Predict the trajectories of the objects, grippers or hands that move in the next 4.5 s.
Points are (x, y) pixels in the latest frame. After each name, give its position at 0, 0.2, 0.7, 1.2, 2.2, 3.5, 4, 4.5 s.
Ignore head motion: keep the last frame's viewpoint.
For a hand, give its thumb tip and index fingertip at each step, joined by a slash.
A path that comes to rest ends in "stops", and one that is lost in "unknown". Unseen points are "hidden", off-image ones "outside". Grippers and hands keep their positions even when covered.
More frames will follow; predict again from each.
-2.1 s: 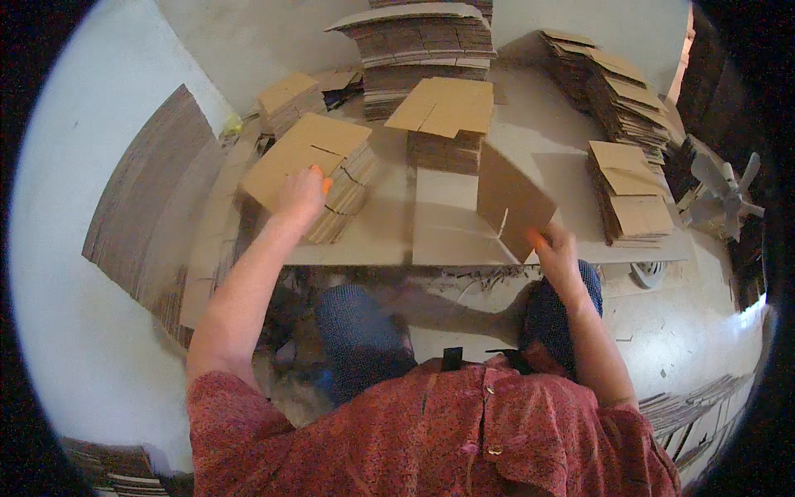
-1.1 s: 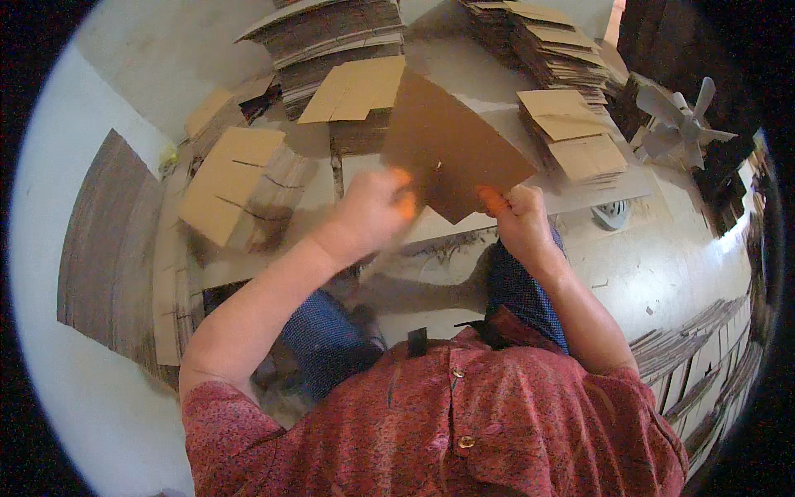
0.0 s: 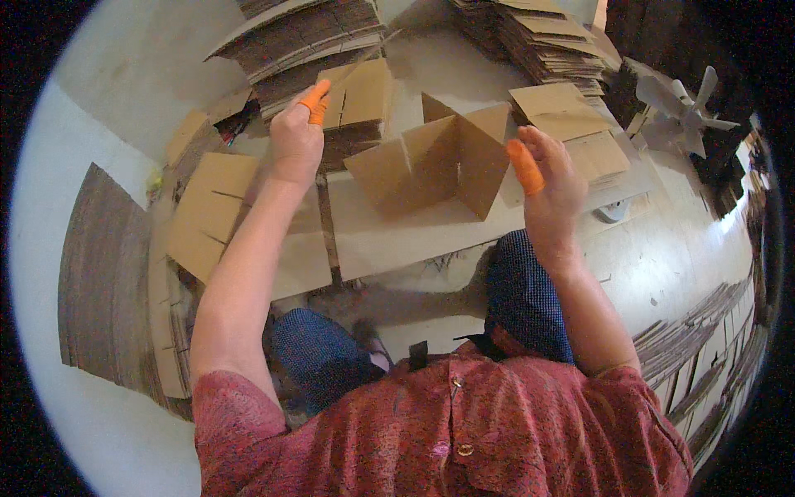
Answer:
single-slot cardboard sheet: (466, 155) (472, 153) (484, 147) (493, 143) (538, 65) (563, 113) stops
two-slot cardboard sheet: (420, 165) (416, 175) (408, 196) (436, 179) (550, 95) hidden hidden hidden
single-slot cardboard sheet: (354, 65) (461, 132) (438, 142) (445, 178) (562, 118) (596, 159) stops
single-slot cardboard sheet: hidden (347, 95) (347, 95) (347, 95) (347, 95) (468, 171) (455, 186) (442, 135)
two-slot cardboard sheet: (209, 214) (209, 214) (209, 214) (209, 214) (209, 214) (209, 214) (206, 211) (298, 237)
left hand: (324, 102)/(326, 81) (418, 196)/(438, 167) (393, 198)/(389, 179) (417, 200)/(414, 179) (478, 215)/(481, 166) (396, 246)/(385, 198) (225, 217)/(222, 221) (315, 194)/(312, 195)
right hand: (514, 154)/(521, 135) (505, 138)/(487, 122) (469, 181)/(470, 183) (464, 205)/(473, 210) (583, 201)/(590, 142) (493, 179)/(483, 175) (474, 221)/(478, 213) (456, 211)/(452, 185)

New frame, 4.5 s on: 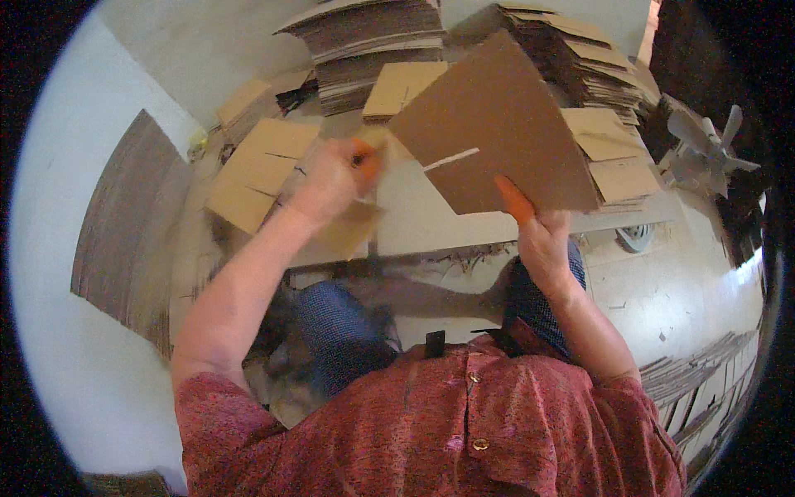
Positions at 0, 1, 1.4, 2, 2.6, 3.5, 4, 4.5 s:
single-slot cardboard sheet: (497, 130) (510, 159) (513, 152) (513, 152) (513, 152) (513, 152) (547, 130) (599, 135)
two-slot cardboard sheet: (354, 199) (487, 175) (489, 169) (489, 169) (488, 202) (502, 161) (547, 152) hidden
single-slot cardboard sheet: (400, 89) (414, 86) (406, 92) (552, 87) (532, 136) (497, 188) (554, 165) (628, 171)
left hand: (376, 163)/(371, 165) (425, 108)/(421, 94) (409, 105)/(407, 95) (508, 196)/(496, 136) (476, 216)/(476, 198) (423, 187)/(462, 161) (530, 232)/(534, 185) (418, 125)/(408, 97)
right hand: (504, 193)/(503, 170) (516, 178)/(525, 172) (554, 140)/(566, 116) (579, 113)/(567, 100) (550, 191)/(543, 183) (577, 175)/(594, 156) (581, 196)/(576, 160) (595, 185)/(595, 164)

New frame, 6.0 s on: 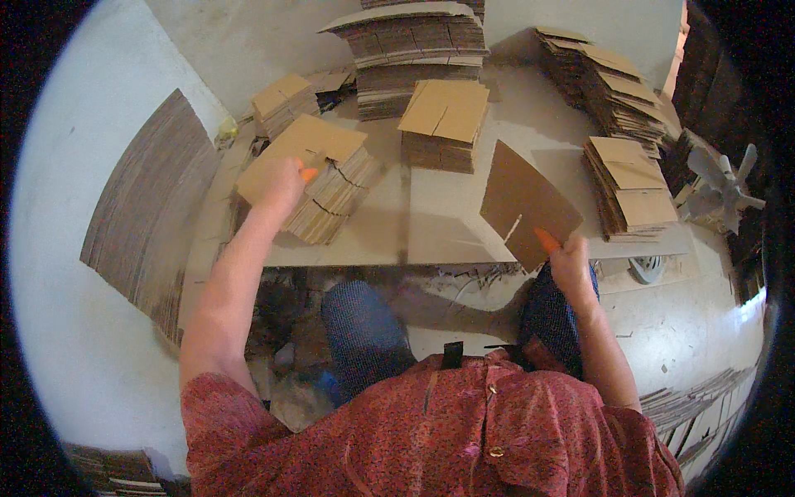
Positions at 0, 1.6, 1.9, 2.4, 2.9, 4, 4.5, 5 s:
single-slot cardboard sheet: (529, 205) (545, 186) (557, 171) (567, 155) (567, 155) hidden (593, 183) (595, 176)
two-slot cardboard sheet: (302, 159) (523, 182) (528, 164) (531, 153) (531, 153) (536, 195) (560, 192) (574, 183)
single-slot cardboard sheet: (443, 109) (443, 109) (447, 101) (444, 75) (610, 127) (563, 169) (543, 206) (558, 207)
left hand: (314, 171)/(301, 179) (466, 149)/(457, 125) (446, 128)/(447, 112) (437, 101)/(439, 87) (486, 178)/(472, 157) (504, 218)/(505, 206) (510, 222)/(508, 212) (515, 198)/(540, 186)
right hand: (541, 232)/(544, 242) (548, 214)/(553, 220) (565, 188)/(578, 181) (577, 187)/(567, 180) (614, 171)/(613, 157) (580, 207)/(577, 211) (552, 232)/(554, 226) (605, 191)/(598, 183)

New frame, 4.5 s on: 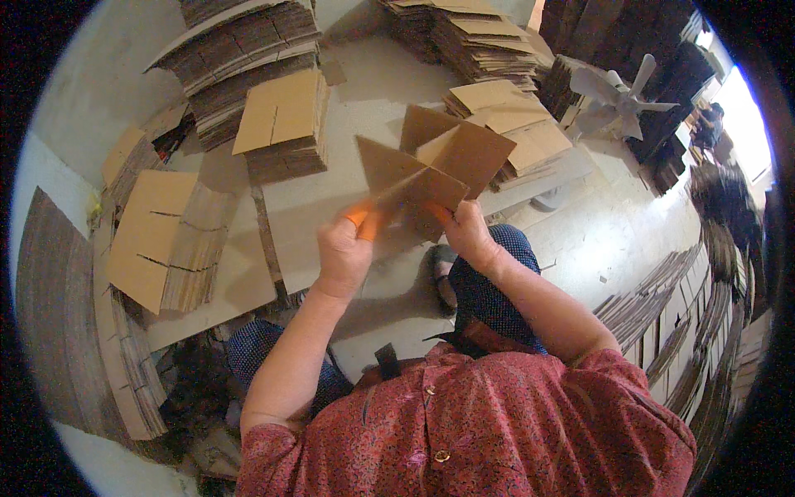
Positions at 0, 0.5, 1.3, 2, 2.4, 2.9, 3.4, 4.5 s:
single-slot cardboard sheet: (460, 143) (459, 136) (509, 97) (491, 106) stops
two-slot cardboard sheet: (416, 174) (429, 160) (526, 108) hidden hidden hidden hidden hidden
single-slot cardboard sheet: (410, 184) (427, 183) (533, 124) (529, 143) stops
single-slot cardboard sheet: (278, 112) (278, 112) (278, 112) (268, 118) (332, 145) (399, 214) (411, 165) (390, 203)
two-slot cardboard sheet: (152, 239) (152, 239) (152, 239) (152, 239) (152, 239) (143, 241) (310, 288) (356, 229)
left hand: (375, 218)/(370, 207) (368, 195)/(399, 166) (330, 429)/(446, 280) (272, 149)/(266, 131) (309, 199)/(321, 175) (180, 249)/(158, 241) (309, 253)/(303, 261) (319, 199)/(319, 205)
right hand: (429, 209)/(429, 201) (477, 147)/(467, 140) (516, 154)/(518, 124) (420, 207)/(426, 181) (426, 200)/(398, 205) (414, 233)/(411, 218) (431, 239)/(433, 206) (405, 226)/(407, 222)

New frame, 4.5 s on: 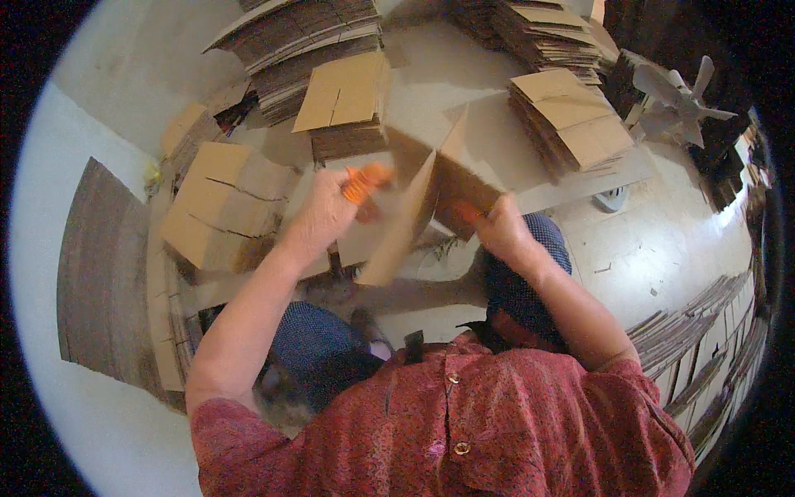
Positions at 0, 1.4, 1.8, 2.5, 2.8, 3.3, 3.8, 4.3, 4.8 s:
single-slot cardboard sheet: (450, 186) (453, 126) (465, 121) (482, 114) (489, 111) (506, 126) (492, 133) (563, 97) (560, 92)
two-slot cardboard sheet: (414, 209) (439, 147) (438, 159) (436, 173) (442, 178) (467, 149) (498, 153) hidden hidden
single-slot cardboard sheet: (340, 92) (307, 66) (476, 102) (468, 132) (465, 146) (468, 177) (503, 168) (594, 132) (595, 136)
single-slot cardboard sheet: hidden (355, 73) (352, 89) (352, 89) (352, 89) (352, 89) (352, 89) (352, 89) (346, 79)
left hand: (377, 177)/(377, 182) (298, 98)/(297, 83) (440, 194)/(442, 147) (419, 196)/(419, 183) (422, 195)/(424, 182) (425, 198)/(427, 167) (508, 242)/(517, 187) (406, 169)/(384, 132) (316, 126)/(319, 106)
right hand: (463, 210)/(465, 206) (506, 111)/(480, 104) (525, 137)/(520, 98) (496, 165)/(496, 167) (494, 173)/(496, 178) (523, 187)/(530, 165) (524, 179)/(515, 167) (570, 144)/(569, 119) (517, 151)/(530, 132)

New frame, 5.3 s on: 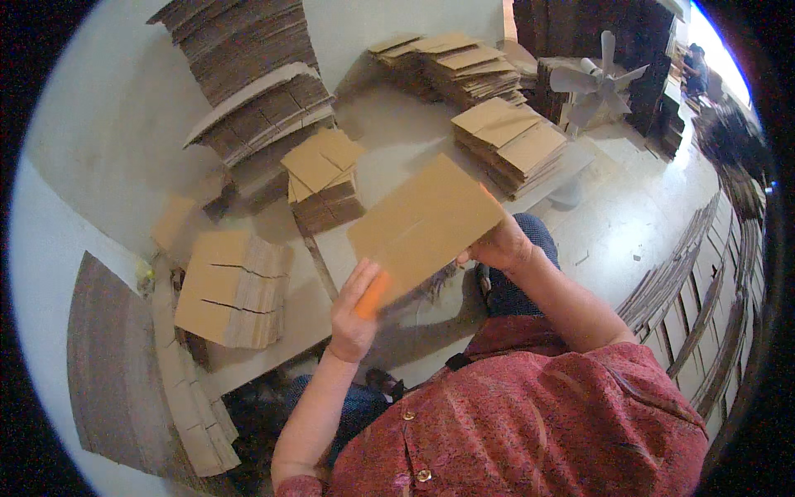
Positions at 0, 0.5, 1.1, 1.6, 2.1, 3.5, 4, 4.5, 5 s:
single-slot cardboard sheet: (425, 230) (434, 280) (471, 275) (459, 289) (459, 288) (453, 162) (436, 175) (421, 214) (415, 211)
two-slot cardboard sheet: (212, 286) (212, 286) (212, 286) (212, 282) (212, 288) (402, 243) (404, 266) (412, 237) (403, 227)
left hand: (368, 293)/(384, 272) (426, 353)/(434, 335) (419, 351)/(410, 337) (245, 299)/(219, 282) (227, 310)/(212, 299) (398, 246)/(392, 250) (400, 246)/(398, 251) (410, 226)/(406, 233) (362, 197)/(353, 195)
right hand: (486, 190)/(449, 200) (460, 274)/(449, 272) (490, 291)/(481, 286) (485, 299)/(477, 296) (485, 305)/(477, 294) (488, 197)/(483, 173) (468, 200)/(460, 181) (448, 227)/(463, 231) (441, 218)/(459, 222)

